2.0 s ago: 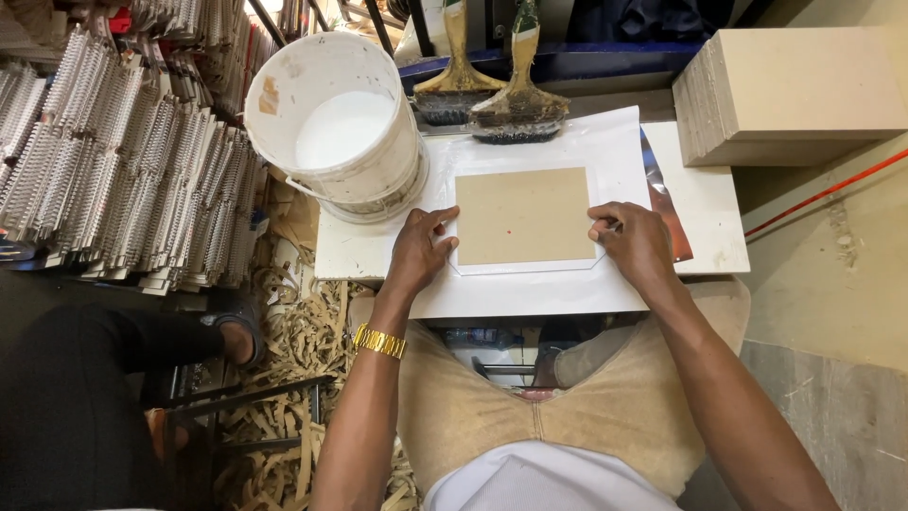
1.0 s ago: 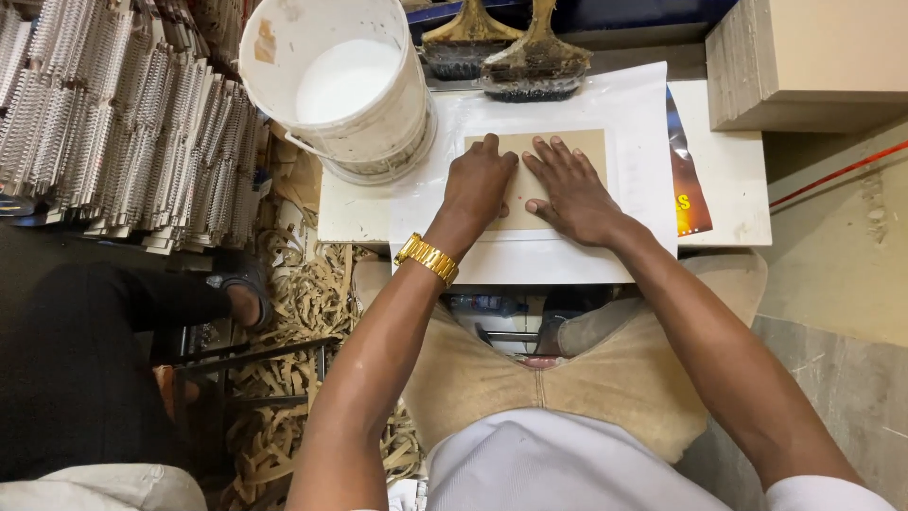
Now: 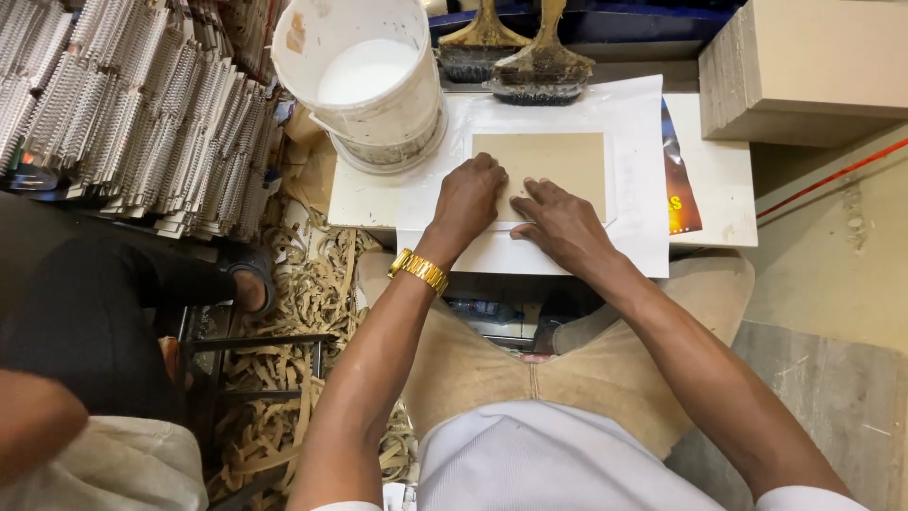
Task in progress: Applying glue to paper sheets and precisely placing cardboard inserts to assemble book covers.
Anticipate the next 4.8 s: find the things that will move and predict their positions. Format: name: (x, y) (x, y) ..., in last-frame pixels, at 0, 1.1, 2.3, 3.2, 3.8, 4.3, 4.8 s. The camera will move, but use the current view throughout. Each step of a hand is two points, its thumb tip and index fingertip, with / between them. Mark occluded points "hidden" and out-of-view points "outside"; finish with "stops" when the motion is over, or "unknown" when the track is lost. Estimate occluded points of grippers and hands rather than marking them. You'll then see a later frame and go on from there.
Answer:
cardboard panel with blue printed cover: (539, 175) (538, 178) (726, 157) (237, 85) outside outside hidden
left hand: (497, 191)/(503, 182) (518, 261)/(533, 256) (538, 246)/(539, 210) (225, 207)/(199, 177) unknown
right hand: (513, 232)/(511, 202) (520, 228)/(519, 218) (786, 200)/(781, 183) (695, 271)/(699, 247) unknown

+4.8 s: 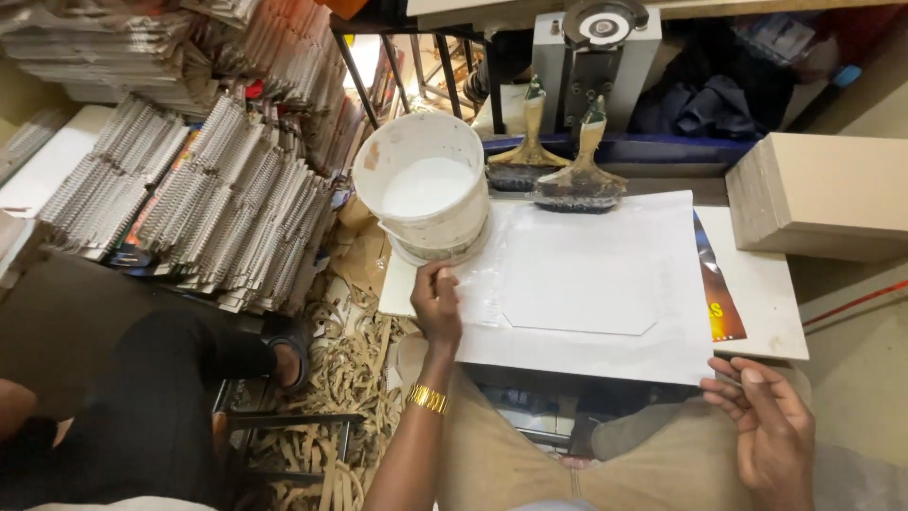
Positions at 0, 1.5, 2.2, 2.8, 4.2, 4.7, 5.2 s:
wide glue brush with wooden handle: (582, 170) (533, 45) (430, 156) (401, 171) (563, 228) (606, 237) (684, 280)
left hand: (442, 274)/(446, 265) (480, 267)/(481, 278) (477, 267)/(479, 275) (476, 267)/(480, 279) (508, 293)/(492, 280) stops
right hand: (748, 372)/(735, 364) (540, 9)/outside (416, 163)/(421, 152) (406, 192)/(405, 179) (548, 243)/(550, 216) (582, 243)/(603, 227) (649, 277)/(680, 267)

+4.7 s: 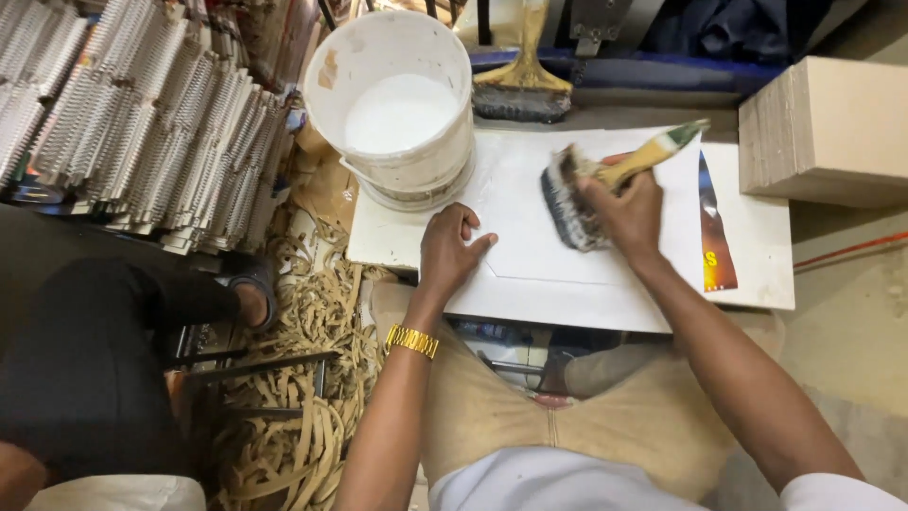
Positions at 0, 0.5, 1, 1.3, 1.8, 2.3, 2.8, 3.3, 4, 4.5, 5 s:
wide glue brush with wooden handle: (603, 180) (686, 233) (580, 320) (557, 299) (527, 265) (519, 254) (542, 216) (580, 178) (715, 247) (565, 338) (520, 307)
left hand: (494, 241)/(474, 230) (497, 244)/(479, 234) (496, 244)/(485, 235) (494, 243)/(485, 234) (443, 205)/(463, 211) (421, 206)/(454, 223) (424, 210)/(449, 232) (437, 205)/(448, 235) (443, 204)/(453, 234) (442, 205)/(452, 237) (426, 205)/(450, 229)
right hand: (580, 188)/(604, 170) (650, 230)/(685, 220) (576, 324)/(564, 309) (547, 305)/(538, 289) (518, 274)/(512, 263) (515, 267)/(511, 254) (527, 233)/(528, 203) (560, 184)/(575, 166) (689, 243)/(713, 231) (550, 336)/(536, 327) (510, 322)/(503, 300)

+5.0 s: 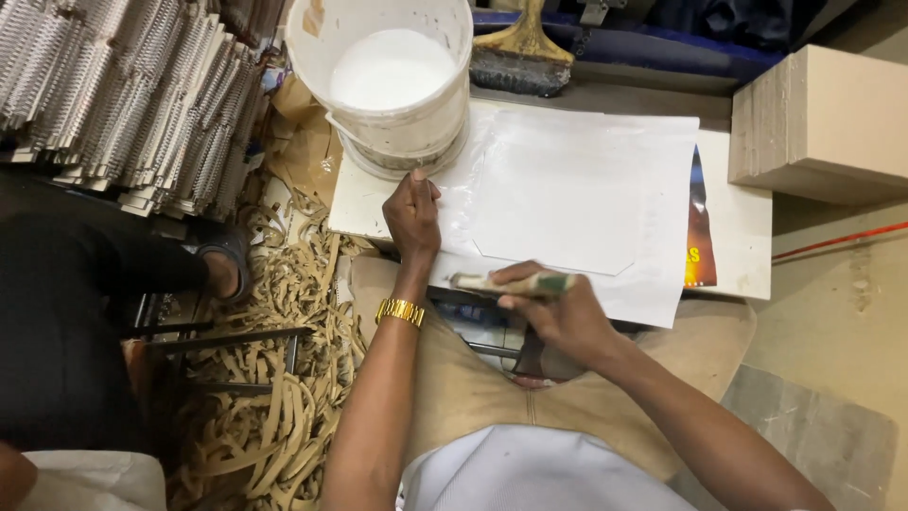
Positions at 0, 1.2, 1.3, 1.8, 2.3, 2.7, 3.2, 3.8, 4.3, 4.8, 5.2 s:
wide glue brush with wooden handle: (511, 284) (679, 172) (652, 194) (654, 227) (578, 293) (617, 150) (603, 73) stops
plain cardboard panel: hidden hidden hidden hidden hidden hidden hidden (897, 115) (903, 120) (736, 185) (624, 229)
left hand: (416, 172)/(439, 201) (432, 174)/(441, 206) (433, 174)/(441, 207) (433, 176)/(441, 208) (432, 174)/(442, 200) (432, 174)/(442, 205) (430, 173)/(439, 204) (435, 174)/(444, 194) (432, 176)/(443, 198) (430, 178)/(443, 201) (456, 190)/(457, 194)
right hand: (500, 299)/(494, 277) (660, 167)/(682, 154) (650, 186)/(670, 175) (652, 221)/(673, 210) (576, 293)/(569, 284) (602, 169)/(608, 142) (637, 71)/(660, 48) (798, 123)/(842, 130) (821, 128)/(832, 135) unknown

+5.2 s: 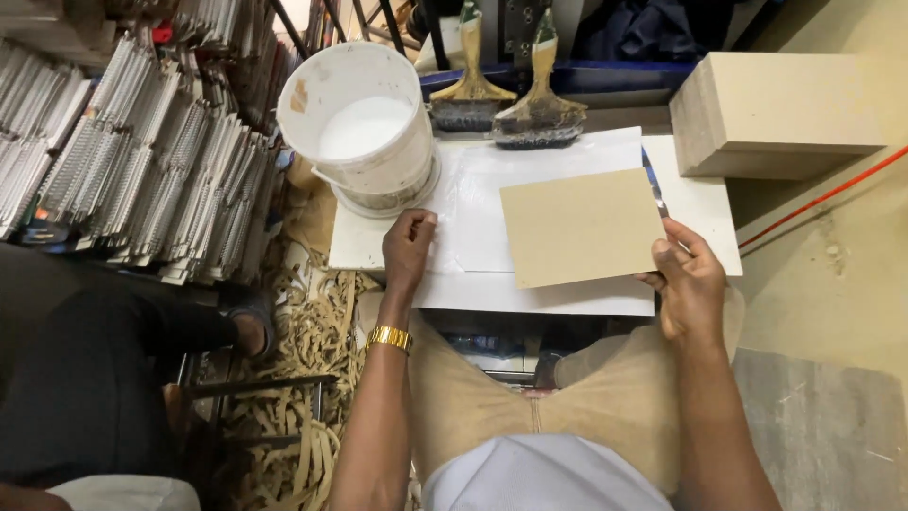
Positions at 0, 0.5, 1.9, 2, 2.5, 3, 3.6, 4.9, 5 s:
plain cardboard panel: (585, 227) (621, 229) (580, 284) (588, 290) (683, 290) (598, 259) (540, 210) (530, 213) (530, 213)
left hand: (431, 216)/(434, 220) (432, 223)/(435, 225) (442, 209)/(451, 219) (443, 205)/(452, 215) (446, 206)/(452, 211) (443, 211)/(448, 215) (462, 234)/(459, 204) stops
right hand: (665, 243)/(675, 223) (659, 286)/(656, 267) (641, 279)/(656, 259) (653, 288)/(666, 271) (733, 278)/(713, 255) (659, 253)/(649, 240) (602, 229)/(617, 211) (597, 233)/(598, 216) (598, 236)/(597, 217)

